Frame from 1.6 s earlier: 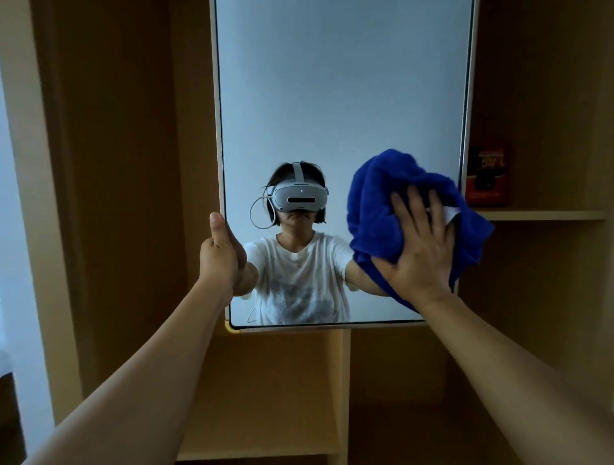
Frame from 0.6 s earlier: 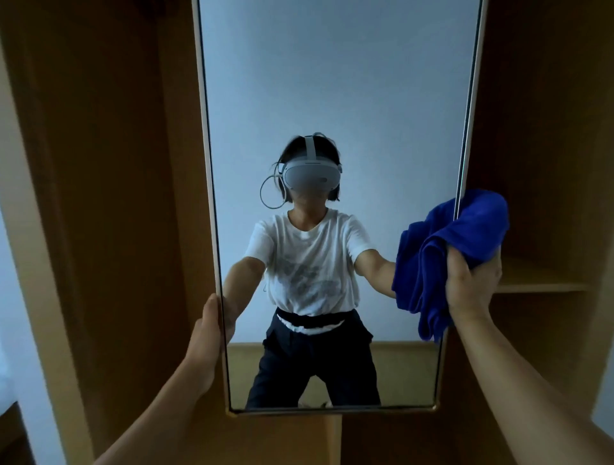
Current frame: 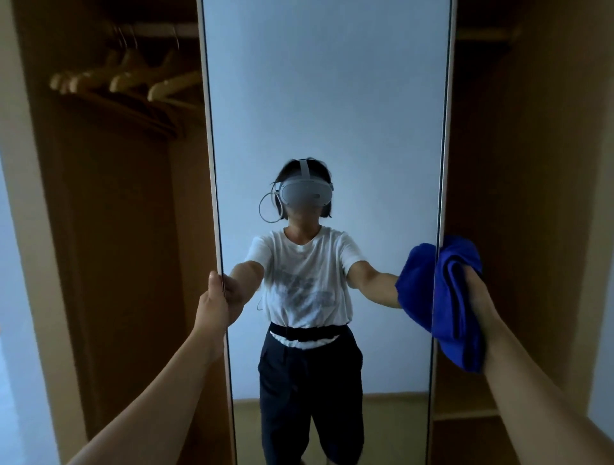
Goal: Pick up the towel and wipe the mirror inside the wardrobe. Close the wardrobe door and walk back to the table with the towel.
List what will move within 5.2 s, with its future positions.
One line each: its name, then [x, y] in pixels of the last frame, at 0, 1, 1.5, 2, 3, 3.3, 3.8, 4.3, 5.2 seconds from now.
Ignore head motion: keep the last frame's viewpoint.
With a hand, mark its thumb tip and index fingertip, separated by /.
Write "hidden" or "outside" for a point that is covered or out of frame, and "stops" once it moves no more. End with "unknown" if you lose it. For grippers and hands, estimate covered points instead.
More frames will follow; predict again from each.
blue towel: [459, 299] [429, 253] [417, 250] [419, 259] [431, 299] [432, 329] [419, 378] [404, 427] [345, 407]
framed mirror door: [329, 240] [327, 228] [322, 228] [321, 229] [332, 254] [337, 258] [335, 264] [332, 268] [318, 265]
left hand: [212, 269]/[225, 278] [216, 221]/[230, 236] [222, 220]/[232, 234] [225, 221]/[235, 234] [255, 272]/[256, 269] [339, 308]/[341, 301] [378, 369]/[380, 356] [359, 361]/[362, 374] [305, 347]/[314, 349]
right hand: [449, 259]/[444, 268] [423, 225]/[428, 227] [410, 224]/[418, 226] [408, 235]/[413, 233] [417, 270]/[423, 264] [417, 302]/[421, 292] [395, 349]/[396, 330] [375, 389]/[371, 359] [325, 364]/[332, 347]

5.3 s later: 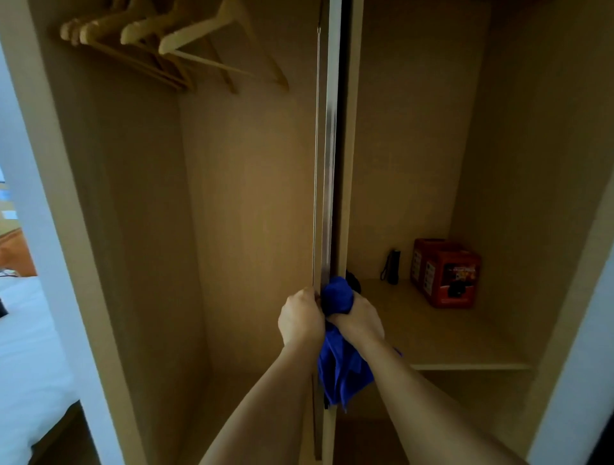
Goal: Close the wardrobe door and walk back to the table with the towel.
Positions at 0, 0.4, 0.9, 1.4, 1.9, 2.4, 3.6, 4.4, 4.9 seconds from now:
blue towel: [342, 349] [335, 336] [327, 332] [379, 324] [371, 334] [366, 327] [258, 436] outside hidden
framed mirror door: [325, 225] [321, 224] [319, 216] [320, 219] [319, 218] [318, 216] [314, 251] hidden hidden
left hand: [309, 300]/[317, 302] [307, 287]/[314, 291] [315, 282]/[318, 269] [318, 290]/[326, 258] [313, 297]/[321, 259] [311, 293]/[319, 256] [221, 396]/[229, 400] outside unknown
right hand: [327, 311]/[334, 300] [325, 299]/[337, 292] [329, 291]/[341, 282] [325, 315]/[332, 274] [325, 328]/[325, 282] [321, 322]/[323, 276] [231, 441]/[249, 371] outside unknown

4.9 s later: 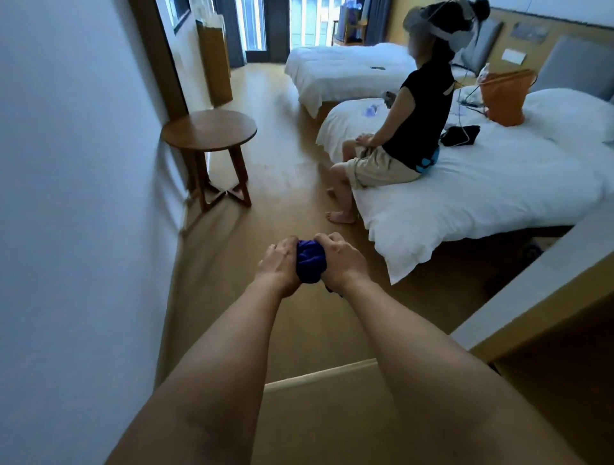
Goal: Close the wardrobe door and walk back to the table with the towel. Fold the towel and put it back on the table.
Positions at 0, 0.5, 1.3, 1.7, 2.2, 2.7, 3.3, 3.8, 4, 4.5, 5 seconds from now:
blue towel: [311, 261] [271, 208] [250, 134] [227, 108] [225, 99] [227, 92] [205, 91] [206, 99] [207, 103] [214, 121] [217, 124]
left hand: [300, 271]/[299, 248] [258, 213]/[261, 198] [242, 138]/[242, 123] [218, 110]/[219, 100] [221, 103]/[218, 94] [222, 95]/[220, 87] [200, 95]/[198, 88] [202, 105]/[199, 97] [203, 108]/[199, 101] [211, 124]/[206, 120] [204, 125]/[199, 132]
right hand: [324, 265]/[313, 241] [288, 211]/[274, 188] [262, 137]/[250, 119] [237, 110]/[227, 96] [233, 98]/[225, 89] [235, 92]/[225, 84] [212, 90]/[202, 83] [212, 98]/[203, 93] [213, 101]/[203, 96] [222, 121]/[211, 117] [217, 114]/[220, 117]

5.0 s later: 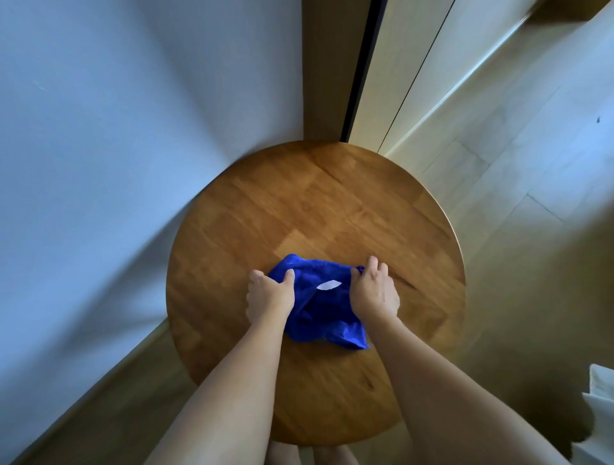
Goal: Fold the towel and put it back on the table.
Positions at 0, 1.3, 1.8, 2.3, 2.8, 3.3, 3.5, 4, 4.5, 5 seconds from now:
blue towel: [319, 300] [285, 282] [249, 275] [277, 268] [299, 244] [296, 219] [300, 233] [295, 279] [299, 299] [296, 288]
left hand: [287, 272]/[263, 275] [223, 276]/[194, 253] [296, 275]/[298, 264] [272, 262]/[288, 235] [194, 221]/[197, 192] [140, 183]/[155, 161] [161, 207]/[178, 211] [234, 283]/[233, 266] [236, 323]/[237, 317] [181, 258]/[195, 269]
right hand: [356, 263]/[367, 265] [338, 289]/[351, 291] [329, 275]/[313, 265] [318, 261]/[302, 249] [450, 151]/[435, 155] [471, 189]/[447, 162] [454, 199]/[453, 206] [390, 285]/[391, 286] [383, 346]/[383, 336] [420, 295]/[413, 288]

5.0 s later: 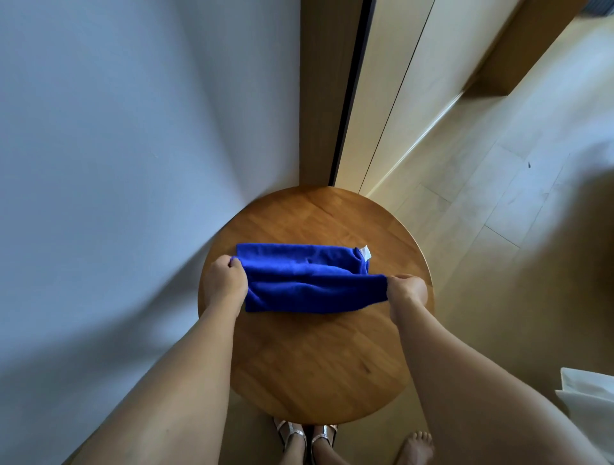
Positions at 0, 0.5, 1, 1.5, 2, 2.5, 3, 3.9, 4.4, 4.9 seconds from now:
blue towel: [307, 279] [314, 253] [320, 228] [310, 243] [305, 256] [291, 255] [301, 231] [321, 295] [323, 288] [321, 272]
left hand: [229, 259]/[236, 268] [215, 217]/[203, 202] [215, 208]/[226, 197] [250, 176]/[243, 202] [325, 200]/[314, 205] [266, 194]/[278, 195] [269, 201]/[272, 188] [289, 333]/[300, 330] [297, 268]/[299, 266] [313, 266]/[301, 241]
right hand: [393, 280]/[388, 276] [430, 228]/[421, 207] [453, 191]/[434, 169] [402, 200]/[397, 196] [328, 196]/[306, 188] [327, 248]/[321, 229] [344, 184]/[354, 181] [365, 337]/[362, 328] [370, 268]/[359, 267] [343, 268]/[339, 239]

